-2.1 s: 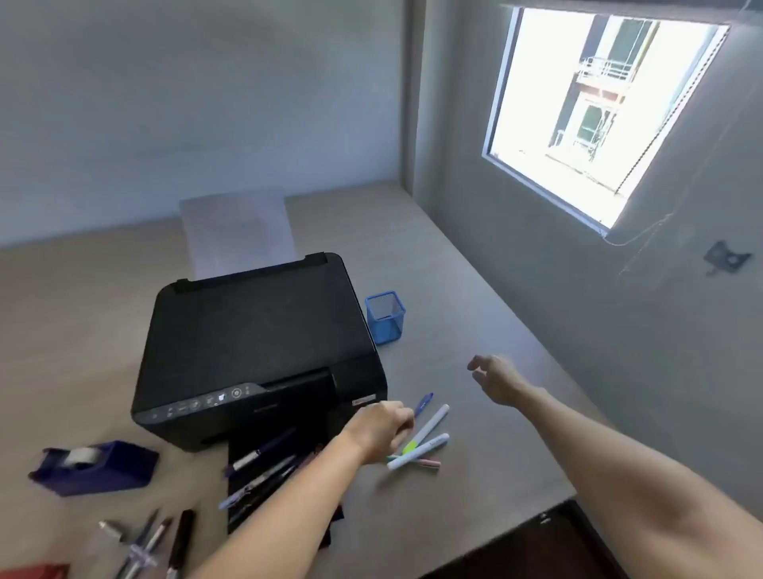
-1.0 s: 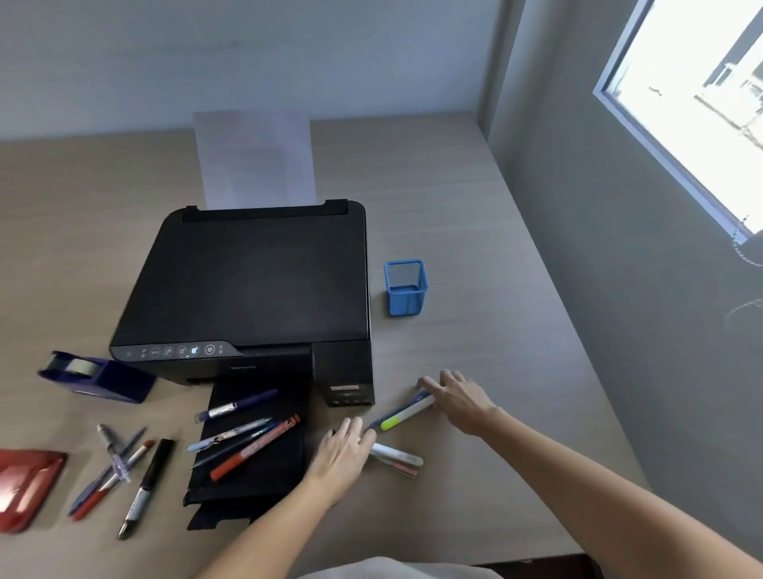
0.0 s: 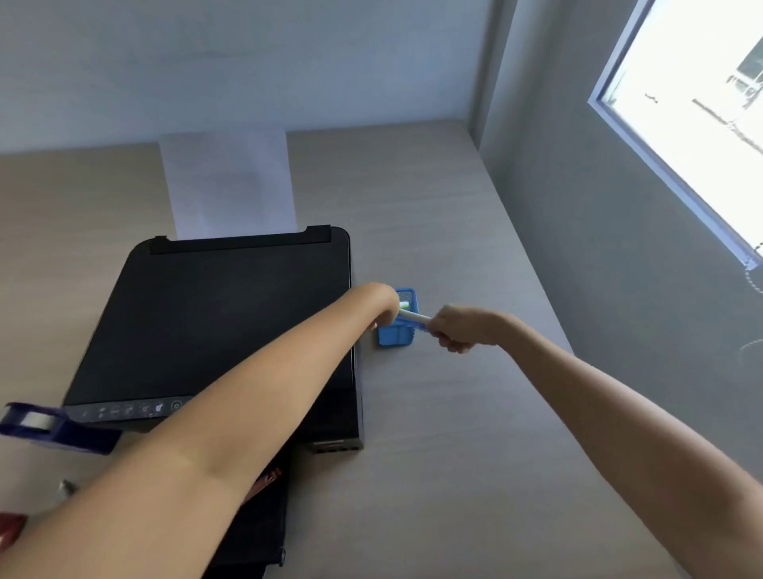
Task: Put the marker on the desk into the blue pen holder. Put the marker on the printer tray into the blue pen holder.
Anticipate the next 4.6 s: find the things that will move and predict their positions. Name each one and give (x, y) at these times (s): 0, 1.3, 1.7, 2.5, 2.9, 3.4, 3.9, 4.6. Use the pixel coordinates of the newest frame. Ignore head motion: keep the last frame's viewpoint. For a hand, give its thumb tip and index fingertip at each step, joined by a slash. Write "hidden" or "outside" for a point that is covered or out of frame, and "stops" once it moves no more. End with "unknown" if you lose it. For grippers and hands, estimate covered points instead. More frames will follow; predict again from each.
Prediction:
white highlighter and pink pen: (401, 306) (389, 321) stops
yellow-green highlighter and blue pen: (417, 319) (399, 320) (399, 320) (399, 320) (399, 320) (399, 320) hidden hidden
blue marker and light blue pen: hidden (222, 455) (228, 452) (189, 478) (205, 373) (369, 248) (394, 278) (409, 301)
red marker and dark blue pen: (265, 482) (221, 512) (243, 521) (231, 514) (407, 363) (442, 293) (435, 301) (417, 320)
left hand: (373, 316)/(370, 326) (175, 501)/(186, 489) (190, 493)/(192, 479) (151, 500)/(141, 502) (198, 408)/(221, 399) (384, 266)/(383, 262) (404, 298)/(403, 289) (384, 264)/(390, 262)
right hand: (431, 327)/(440, 336) (240, 524)/(232, 517) (245, 530)/(242, 521) (236, 515)/(240, 516) (378, 367)/(365, 357) (426, 295)/(427, 292) (422, 304)/(421, 303) (440, 293)/(423, 294)

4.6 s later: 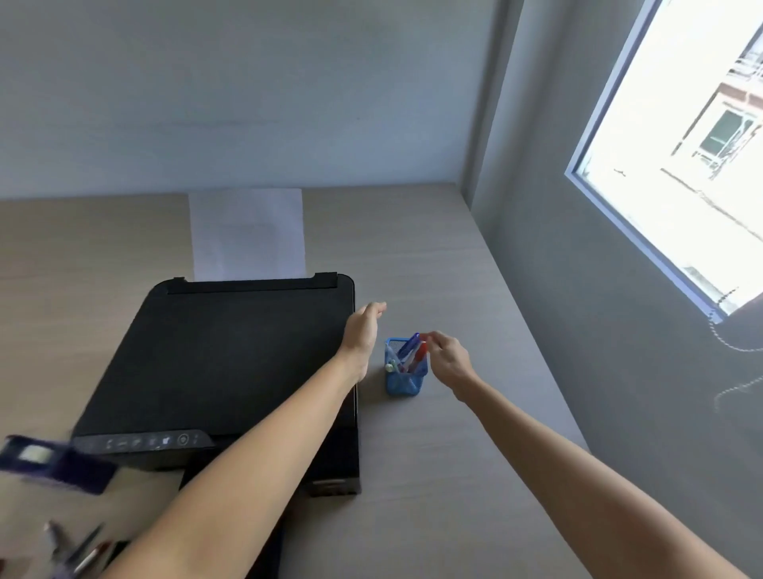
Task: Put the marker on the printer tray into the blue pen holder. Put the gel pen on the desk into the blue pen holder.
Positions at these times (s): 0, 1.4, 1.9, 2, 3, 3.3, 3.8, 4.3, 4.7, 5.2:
pair of blue and clear gel pens: (67, 548) (52, 567) (66, 552) (64, 548) (89, 404) (299, 331) (390, 330) (401, 344) (394, 337) (386, 330)
black marker: (116, 554) outside outside outside (189, 402) (432, 344) (431, 345) (429, 343) (401, 341) (401, 341)
red and white pen: (91, 559) (91, 559) (91, 559) outside (200, 399) (422, 338) (418, 348) (421, 343) (408, 334) (391, 322)
left hand: (382, 310)/(388, 307) (4, 571)/(28, 556) outside/(42, 569) (38, 567)/(40, 563) (93, 395)/(102, 404) (307, 329)/(306, 328) (399, 337)/(401, 333) (407, 313)/(407, 327) (394, 330)/(385, 332) (370, 307)/(393, 333)
right hand: (434, 338)/(418, 339) outside (111, 567)/(140, 555) (109, 562)/(136, 554) (189, 360)/(208, 383) (436, 324)/(441, 330) (429, 335)/(430, 340) (419, 345)/(422, 343) (433, 346)/(430, 326) (422, 328)/(406, 343)

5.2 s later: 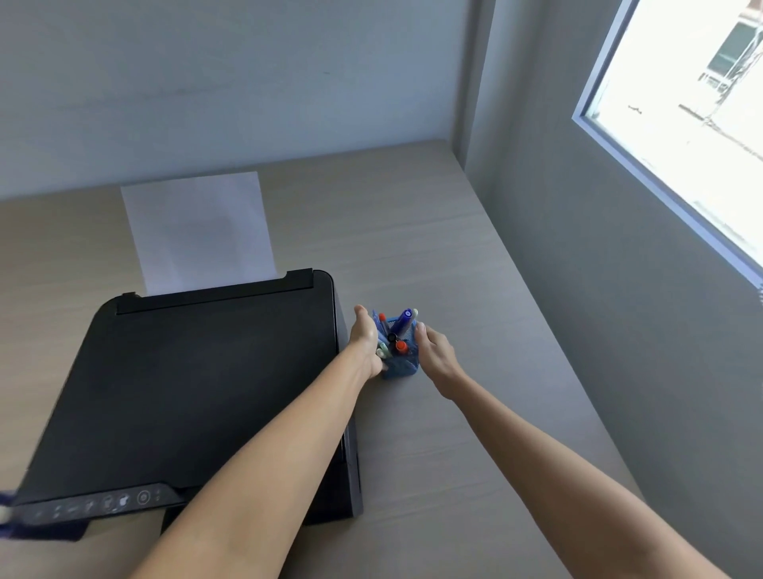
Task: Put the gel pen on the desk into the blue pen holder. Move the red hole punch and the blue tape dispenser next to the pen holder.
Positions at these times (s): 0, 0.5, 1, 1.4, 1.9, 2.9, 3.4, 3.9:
red hole punch: outside outside outside outside outside (331, 384) (411, 412) (393, 400)
blue tape dispenser: (39, 525) (39, 525) (39, 525) (39, 525) (3, 527) (412, 291) (480, 361) (447, 370)
left hand: (357, 307)/(387, 330) (345, 275)/(350, 292) outside outside outside (275, 420)/(285, 419) (404, 417)/(405, 411) (382, 402)/(388, 402)
right hand: (419, 324)/(403, 341) (424, 279)/(418, 294) (49, 356)/(71, 344) outside outside/(8, 518) (415, 317)/(440, 315) (482, 373)/(495, 375) (448, 390)/(466, 386)

